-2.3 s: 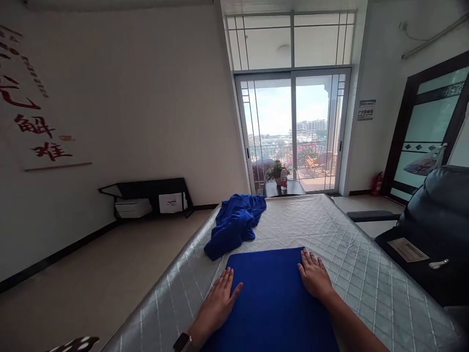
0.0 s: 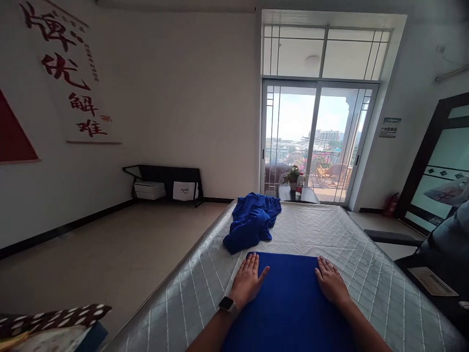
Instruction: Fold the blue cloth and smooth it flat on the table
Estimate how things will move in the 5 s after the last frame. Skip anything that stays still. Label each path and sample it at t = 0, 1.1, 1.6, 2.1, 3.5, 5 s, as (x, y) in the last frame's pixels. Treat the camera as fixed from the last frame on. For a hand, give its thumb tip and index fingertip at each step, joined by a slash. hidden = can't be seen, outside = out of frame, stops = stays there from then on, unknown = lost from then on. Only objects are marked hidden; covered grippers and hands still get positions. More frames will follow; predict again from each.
left hand: (269, 267)/(258, 255) (267, 267)/(255, 255) (265, 264)/(254, 254) (316, 270)/(307, 258) (268, 262)/(258, 251) (267, 261)/(255, 250)

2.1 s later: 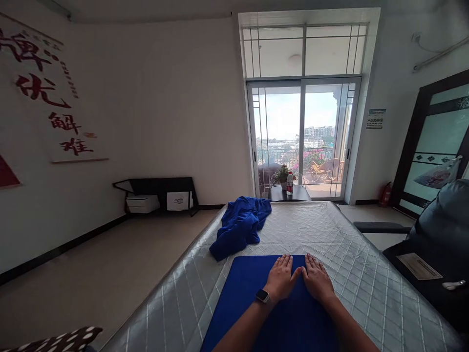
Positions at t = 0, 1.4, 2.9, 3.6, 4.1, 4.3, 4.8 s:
left hand: (298, 269)/(293, 257) (252, 265)/(244, 256) (251, 265)/(240, 255) (307, 267)/(298, 257) (258, 266)/(251, 256) (254, 265)/(244, 256) (254, 265)/(244, 256)

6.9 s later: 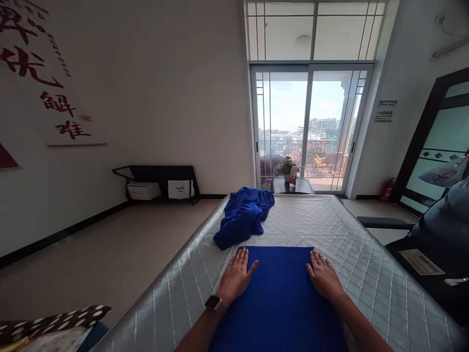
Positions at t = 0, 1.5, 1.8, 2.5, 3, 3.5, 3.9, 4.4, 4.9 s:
left hand: (256, 264)/(247, 251) (292, 260)/(283, 248) (317, 263)/(310, 252) (258, 259)/(249, 247) (258, 258)/(249, 247) unknown

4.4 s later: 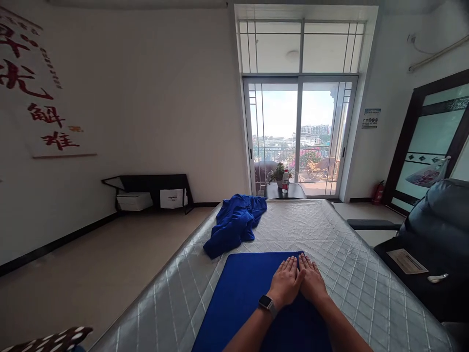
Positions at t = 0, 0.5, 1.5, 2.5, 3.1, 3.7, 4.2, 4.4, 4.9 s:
left hand: (303, 272)/(299, 260) (249, 270)/(243, 257) (247, 269)/(240, 257) (256, 265)/(250, 255) (240, 265)/(233, 254) (246, 264)/(239, 251) (298, 277)/(293, 262) (270, 272)/(264, 259) (243, 271)/(235, 259)

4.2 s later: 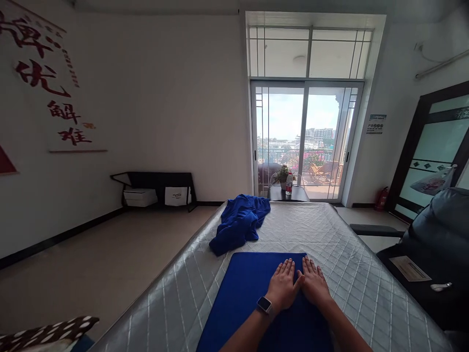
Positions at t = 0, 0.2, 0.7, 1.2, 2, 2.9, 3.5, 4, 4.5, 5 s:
left hand: (303, 277)/(297, 263) (275, 272)/(268, 259) (248, 270)/(240, 257) (248, 271)/(241, 258) (263, 278)/(256, 261) (240, 286)/(235, 269) (241, 285)/(233, 270) (282, 301)/(277, 278) (275, 301)/(272, 279) (235, 304)/(231, 282)

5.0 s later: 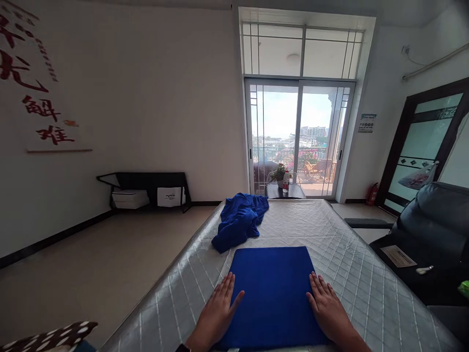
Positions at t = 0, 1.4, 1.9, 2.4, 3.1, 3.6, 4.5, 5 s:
right hand: (308, 295)/(310, 278) (310, 317)/(313, 295) (310, 317)/(313, 295) (311, 321)/(310, 297) (310, 319)/(313, 296) (313, 318)/(315, 296) (307, 283)/(304, 267) (305, 279)/(306, 264)

